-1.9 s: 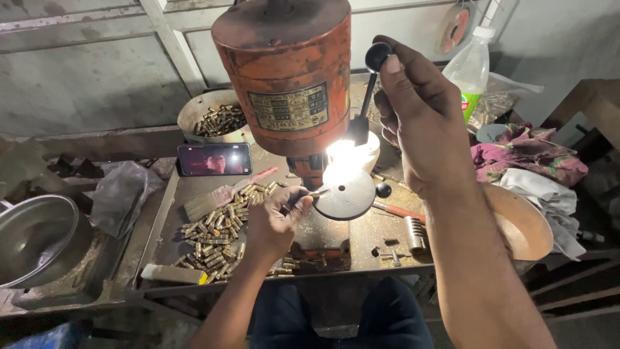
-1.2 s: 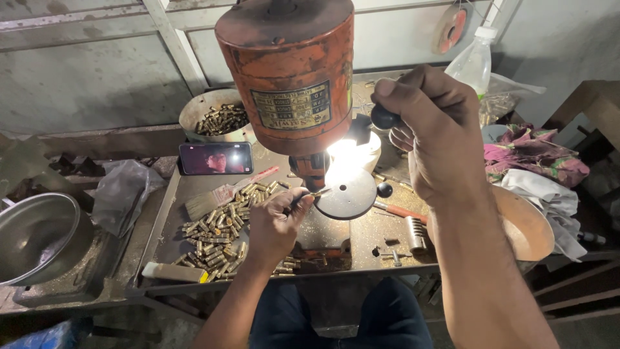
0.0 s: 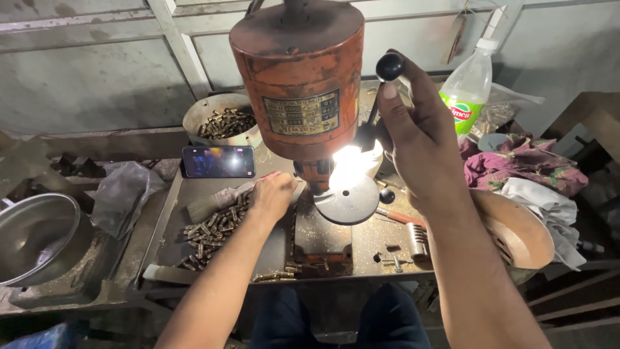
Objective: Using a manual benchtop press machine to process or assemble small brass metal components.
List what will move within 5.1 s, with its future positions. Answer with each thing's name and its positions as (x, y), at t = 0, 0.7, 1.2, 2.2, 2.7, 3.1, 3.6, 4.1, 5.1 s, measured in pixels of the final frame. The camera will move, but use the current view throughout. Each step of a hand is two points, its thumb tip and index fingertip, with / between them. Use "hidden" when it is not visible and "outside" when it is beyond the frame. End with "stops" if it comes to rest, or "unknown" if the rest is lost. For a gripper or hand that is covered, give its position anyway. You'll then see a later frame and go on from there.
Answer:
small brass pin: hidden (306, 204) (323, 199) (323, 200) hidden hidden hidden hidden hidden
left hand: (295, 182)/(290, 188) (302, 209)/(303, 203) (316, 205)/(312, 198) (316, 207)/(312, 200) (267, 196)/(272, 205) (217, 112)/(228, 133) (252, 129)/(255, 136) (175, 249)/(171, 246) (188, 283)/(189, 264)
right hand: (386, 89)/(386, 60) (378, 88)/(409, 39) (387, 90)/(401, 66) (381, 117)/(411, 87) (383, 228)/(396, 215) (376, 232)/(393, 218) (376, 230)/(394, 217) (369, 236)/(385, 223) (364, 238)/(383, 227)

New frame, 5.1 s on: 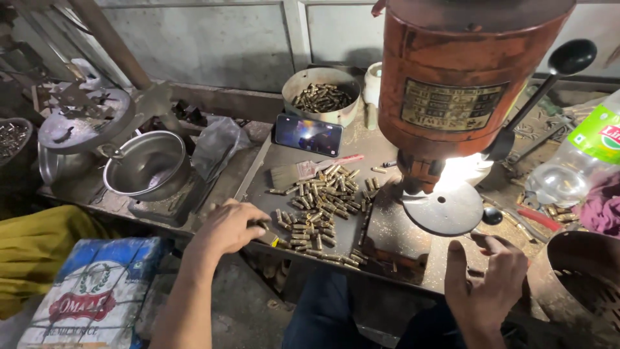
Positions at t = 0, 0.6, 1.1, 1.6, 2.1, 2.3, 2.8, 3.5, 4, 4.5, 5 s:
black ball-knob press lever: (572, 57) (572, 57) (572, 57) (572, 57) (572, 57) (572, 57) (572, 57) (572, 57) (578, 46) (570, 50) (565, 49)
long tan box with white end: (258, 233) (256, 233) (249, 189) (251, 197) stops
small brass pin: hidden hidden hidden hidden hidden hidden hidden hidden (362, 208) (384, 199) (408, 190)
left hand: (261, 234)/(264, 218) (255, 239)/(257, 223) (256, 196)/(240, 186) (273, 213)/(285, 204) (273, 218)/(270, 197) (279, 215)/(284, 199) (295, 207)/(303, 195) (297, 242)/(289, 227) (362, 212)/(357, 206) (390, 186)/(389, 183) (403, 194)/(403, 188)
right hand: (453, 243)/(480, 237) (452, 243)/(477, 238) (453, 245)/(476, 240) (454, 243)/(477, 237) (455, 244)/(478, 235) (458, 243)/(481, 235) (458, 244)/(480, 237) (530, 211)/(538, 202) (605, 42)/(619, 17) (596, 60)/outside (591, 54)/(618, 24)

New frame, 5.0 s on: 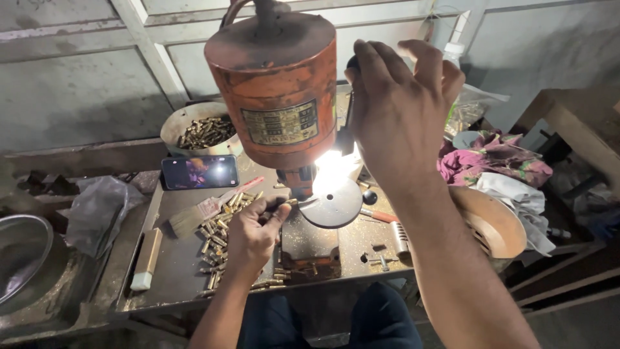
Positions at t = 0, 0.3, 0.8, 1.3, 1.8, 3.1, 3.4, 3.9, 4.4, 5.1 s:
black ball-knob press lever: (354, 66) (354, 67) (365, 99) (355, 85) (348, 65) (350, 64) (354, 65) (358, 71) (365, 119) (369, 67)
small brass pin: (294, 202) (304, 203) (306, 203) (305, 203) hidden hidden hidden hidden hidden hidden
small brass pin: hidden hidden hidden hidden hidden (273, 211) (290, 201) (306, 205) (307, 204) hidden
left hand: (290, 207)/(290, 201) (297, 210)/(297, 204) (300, 211)/(296, 203) (299, 210)/(295, 203) (235, 238)/(231, 238) (279, 215)/(276, 213) (288, 207)/(287, 203) (300, 209)/(295, 202) (300, 210)/(294, 202) (260, 226)/(260, 231)
right hand: (357, 71)/(364, 48) (356, 73)/(357, 51) (360, 113)/(361, 84) (362, 94)/(362, 70) (352, 69)/(355, 42) (354, 70)/(357, 43) (357, 75)/(357, 52) (356, 78)/(356, 56) (358, 129)/(366, 110) (361, 114)/(390, 60)

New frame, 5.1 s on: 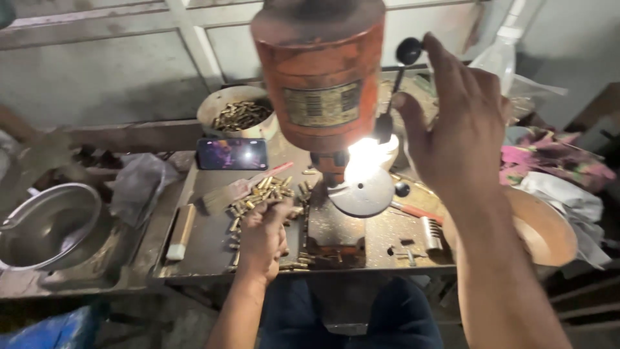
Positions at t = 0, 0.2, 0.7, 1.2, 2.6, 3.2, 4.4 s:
black ball-knob press lever: (408, 51) (401, 58) (401, 60) (401, 60) (401, 60) (401, 60) (395, 127)
small brass pin: hidden hidden hidden hidden (262, 240) (276, 223) (326, 196)
left hand: (284, 210)/(284, 215) (266, 219)/(267, 222) (271, 244)/(267, 233) (268, 235)/(261, 228) (269, 238)/(255, 236) (275, 227)/(273, 221) (323, 200)/(320, 193)
right hand: (398, 98)/(435, 42) (388, 91)/(418, 41) (372, 118)/(405, 83) outside (345, 242)/(353, 251) (360, 233)/(369, 241) (398, 102)/(405, 112)

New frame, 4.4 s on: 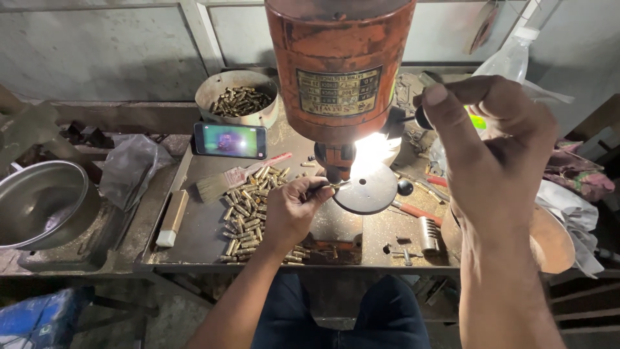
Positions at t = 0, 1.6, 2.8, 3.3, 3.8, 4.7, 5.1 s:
black ball-knob press lever: (425, 117) (426, 47) (426, 47) (426, 47) (422, 41) (422, 45) (422, 57)
small brass pin: hidden hidden hidden (311, 204) (322, 192) (321, 183) (333, 185)
left hand: (331, 190)/(328, 182) (289, 248)/(282, 241) (288, 243)/(281, 241) (305, 205)/(306, 199) (320, 196)/(317, 189) (318, 187)/(318, 175) (326, 190)/(324, 183)
right hand: (435, 91)/(440, 101) (408, 183)/(413, 171) outside (428, 73)/(453, 32) (421, 45)/(421, 27) (421, 52)/(428, 28) (416, 68)/(428, 35)

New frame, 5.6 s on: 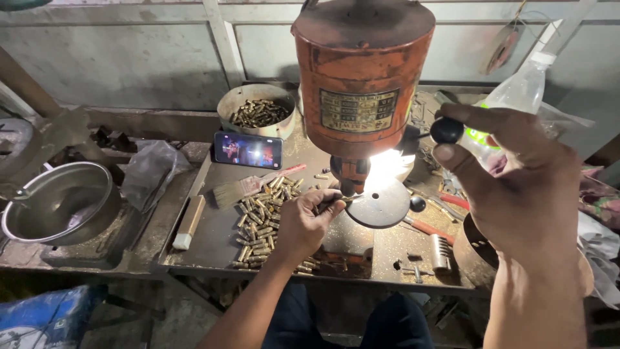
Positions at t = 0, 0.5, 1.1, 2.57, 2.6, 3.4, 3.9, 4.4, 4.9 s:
black ball-knob press lever: (447, 130) (451, 69) (449, 71) (451, 78) (451, 80) (447, 128) (450, 70) stops
left hand: (343, 204)/(339, 195) (344, 204)/(341, 196) (303, 240)/(299, 231) (343, 203)/(342, 197) (342, 203)/(342, 197) (344, 203)/(342, 196) (297, 200)/(299, 201) (306, 215)/(308, 218) (302, 213)/(301, 218)
right hand: (440, 151)/(453, 113) (442, 114)/(463, 62) (475, 67)/(446, 64) (474, 74)/(447, 62) (475, 76)/(448, 64) (466, 137)/(450, 113) (465, 73)/(447, 59) (463, 74)/(445, 60) (461, 76)/(443, 61)

